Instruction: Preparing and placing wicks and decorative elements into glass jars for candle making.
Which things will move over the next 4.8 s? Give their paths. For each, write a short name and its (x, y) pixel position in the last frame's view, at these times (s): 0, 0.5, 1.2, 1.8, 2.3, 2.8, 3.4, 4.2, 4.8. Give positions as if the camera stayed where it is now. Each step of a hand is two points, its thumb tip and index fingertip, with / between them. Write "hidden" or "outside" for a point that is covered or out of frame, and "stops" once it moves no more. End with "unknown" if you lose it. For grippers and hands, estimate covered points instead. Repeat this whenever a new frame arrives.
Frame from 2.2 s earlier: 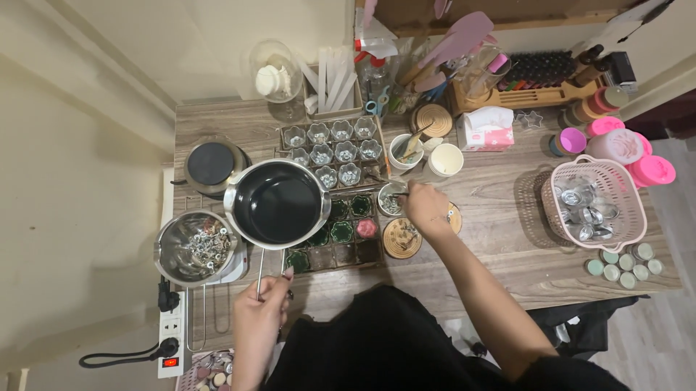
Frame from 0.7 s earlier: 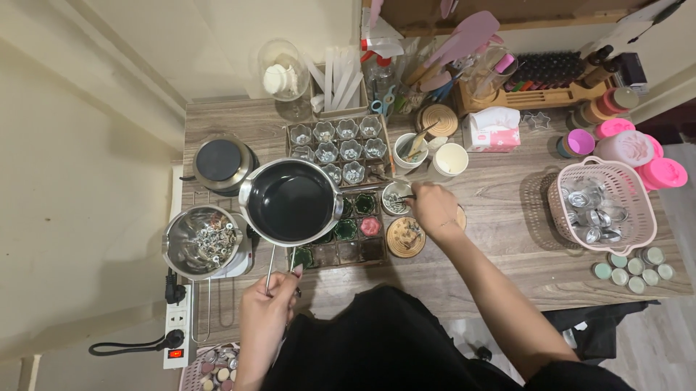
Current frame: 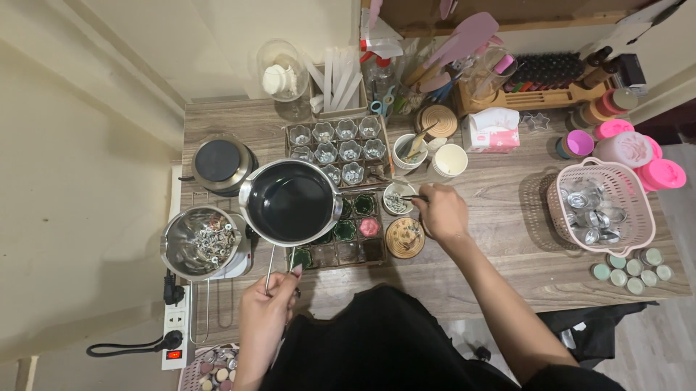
steel pouring pot of dark wax: (290, 202) (304, 220) (346, 239) (352, 239) (354, 239) (349, 250) stops
black tweezers: (413, 197) (436, 213) (444, 230) (436, 228) (423, 231) (405, 226) (391, 233) (382, 234) (366, 242)
small wick with metal tab: hidden hidden hidden hidden (395, 222) (371, 218) (349, 225) (343, 226) (305, 227)
left hand: (293, 278)/(298, 289) (303, 287)/(302, 306) (333, 297)/(330, 309) (341, 293)/(337, 307) (345, 299)/(337, 293) (316, 241)/(319, 232) (336, 229)/(347, 222) (334, 231)/(341, 220) (302, 235)/(308, 226)
right hand: (414, 201)/(421, 198) (435, 215)/(443, 211) (440, 233)/(450, 229) (431, 230)/(440, 228) (418, 234)/(425, 232) (396, 230)/(401, 225) (387, 242)/(396, 231) (379, 243)/(388, 231) (371, 251)/(364, 245)

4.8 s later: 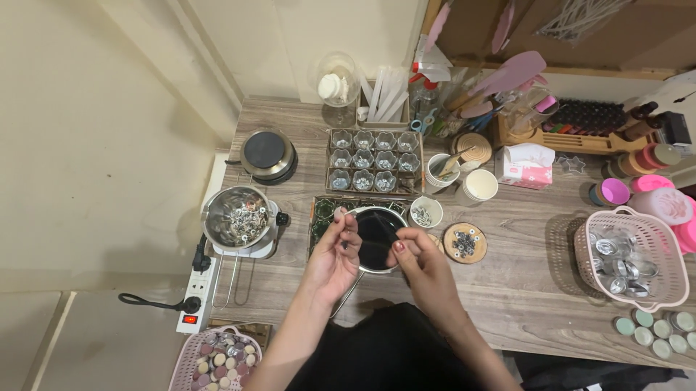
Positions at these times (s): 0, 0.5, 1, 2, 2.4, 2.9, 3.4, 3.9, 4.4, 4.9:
steel pouring pot of dark wax: (376, 239) (376, 239) (376, 239) (377, 239) (377, 239) (339, 223) (296, 195) (274, 184) stops
black tweezers: (394, 238) (394, 233) (392, 229) (390, 239) (389, 236) (378, 190) (359, 152) (348, 157) stops
small wick with metal tab: (340, 213) (345, 214) (344, 217) (379, 240) (374, 235) (356, 186) hidden hidden hidden hidden
left hand: (337, 219)/(343, 213) (340, 220)/(346, 215) (340, 220)/(358, 207) (363, 287)/(366, 293) (365, 282)/(360, 295) (334, 279)/(330, 291) (306, 259)/(302, 276) (286, 254)/(284, 269) stops
right hand: (398, 246)/(391, 241) (386, 238)/(383, 233) (391, 236)/(392, 232) (392, 242)/(396, 238) (392, 240)/(396, 235) (385, 193)/(391, 186) (358, 154)/(364, 149) (349, 160)/(353, 156) stops

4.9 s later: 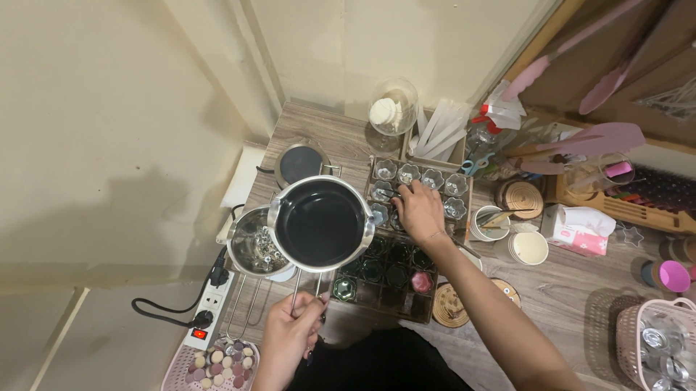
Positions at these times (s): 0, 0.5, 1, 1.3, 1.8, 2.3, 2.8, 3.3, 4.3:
steel pouring pot of dark wax: (321, 224) (318, 227) (319, 226) (320, 225) (333, 219) (367, 229) (382, 252) (382, 253) (404, 256)
black tweezers: (394, 195) (394, 197) (394, 195) (404, 193) (561, 273) (478, 335) (520, 299) (474, 264) (528, 276)
left hand: (323, 299)/(317, 319) (320, 304)/(314, 324) (319, 303)/(317, 321) (319, 303)/(318, 320) (329, 298)/(327, 312) (348, 307)/(343, 324) (369, 331)/(368, 349) (368, 332)/(365, 353) (388, 333)/(379, 355)
right hand: (394, 199)/(400, 193) (396, 200)/(400, 196) (394, 200)/(400, 196) (401, 199)/(411, 192) (560, 291)/(561, 283) (478, 343)/(481, 339) (520, 306)/(526, 298) (478, 272)/(479, 264) (521, 279)/(522, 271)

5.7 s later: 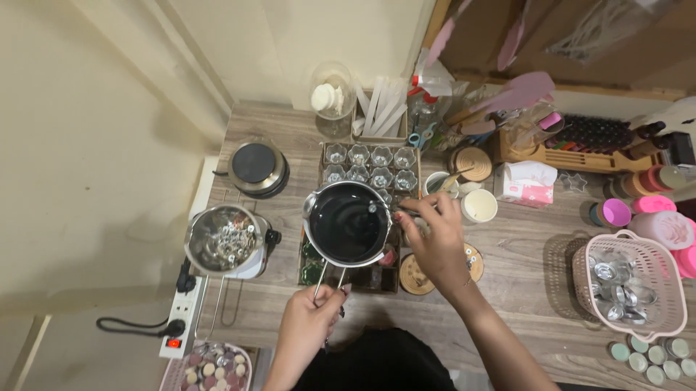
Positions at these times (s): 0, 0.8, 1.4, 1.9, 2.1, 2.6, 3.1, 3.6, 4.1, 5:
steel pouring pot of dark wax: (348, 224) (332, 198) (330, 201) (329, 203) (330, 203) (327, 202) (329, 192) (336, 206) (331, 211) (329, 218)
black tweezers: (400, 210) (413, 156) (413, 159) (413, 160) (413, 160) (415, 159) (451, 250) (433, 235) (443, 231) (445, 232)
small wick with metal tab: (372, 207) (402, 156) (402, 159) (402, 159) (403, 160) (401, 158) hidden hidden hidden hidden
left hand: (347, 288)/(339, 313) (327, 264)/(324, 281) (324, 268)/(322, 285) (326, 266)/(320, 287) (325, 267)/(320, 288) (324, 266)/(319, 285) (324, 260)/(318, 282) (330, 274)/(325, 295) (327, 281)/(321, 302) (325, 287)/(317, 313)
right hand: (399, 217)/(404, 205) (416, 162)/(420, 155) (415, 163)/(421, 155) (416, 164)/(419, 154) (416, 166)/(418, 154) (417, 163)/(424, 156) (450, 255)/(454, 249) (438, 240)/(439, 236) (446, 234)/(446, 230) (448, 235)/(446, 229)

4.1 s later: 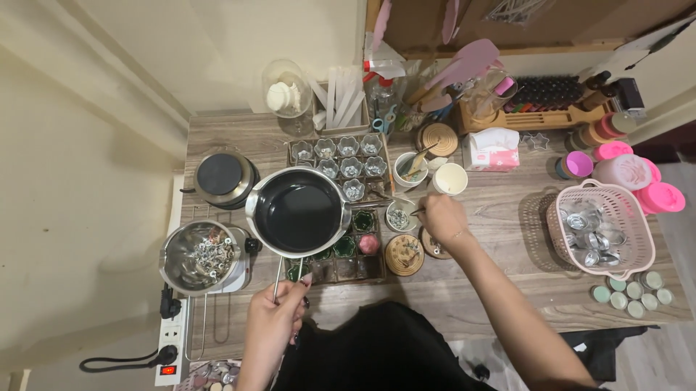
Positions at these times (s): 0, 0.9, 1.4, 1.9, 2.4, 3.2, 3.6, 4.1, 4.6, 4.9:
steel pouring pot of dark wax: (298, 212) (296, 219) (303, 223) (316, 219) (322, 224) (307, 207) (297, 204) (287, 206) (281, 209) (273, 213)
black tweezers: (418, 211) (419, 211) (411, 211) (437, 198) (360, 217) (347, 172) (361, 134) (353, 148) (345, 146) (347, 144)
small wick with metal tab: hidden hidden hidden (405, 198) (337, 220) (331, 177) (352, 142) (342, 151) (335, 149) hidden
left hand: (305, 283)/(303, 305) (304, 289)/(299, 316) (308, 292)/(304, 318) (318, 289)/(316, 312) (329, 289)/(325, 317) (317, 266)/(313, 293) (305, 267)/(303, 288) (298, 267)/(294, 290) (290, 268)/(295, 286) (282, 273)/(286, 296)
right hand: (421, 214)/(420, 210) (422, 214)/(420, 208) (414, 214)/(416, 209) (435, 205)/(437, 197) (358, 222)/(362, 210) (349, 178)/(354, 170) (353, 138)/(360, 133) (351, 151)/(356, 146) (343, 151)/(349, 143) (343, 149)/(351, 138)

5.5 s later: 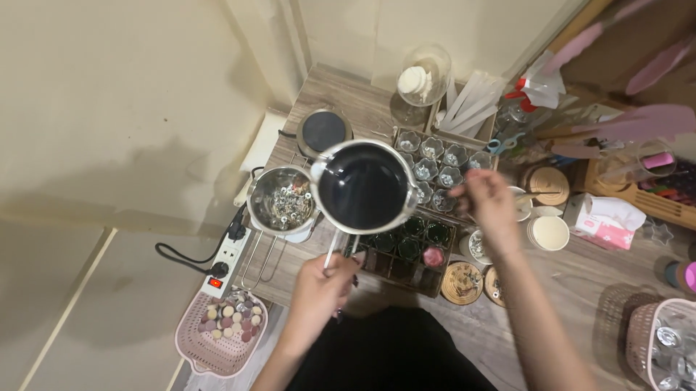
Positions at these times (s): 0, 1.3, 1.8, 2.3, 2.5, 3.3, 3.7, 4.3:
steel pouring pot of dark wax: (363, 187) (161, 216) (184, 211) (193, 210) (195, 212) (186, 222) (154, 234) (155, 231)
black tweezers: (461, 195) (346, 195) (348, 194) (345, 198) (346, 197) (343, 222) (279, 250) (307, 249)
left hand: (358, 259)/(350, 285) (191, 295)/(196, 316) (204, 290)/(209, 305) (211, 291)/(215, 306) (213, 291)/(215, 310) (208, 301)/(212, 321) (184, 313)/(194, 322) (189, 304)/(197, 321)
right hand: (470, 176)/(465, 175) (334, 194)/(330, 206) (335, 204)/(336, 201) (329, 207)/(332, 202) (329, 207)/(333, 203) (329, 222)/(323, 231) (259, 262)/(252, 272) (298, 262)/(294, 265)

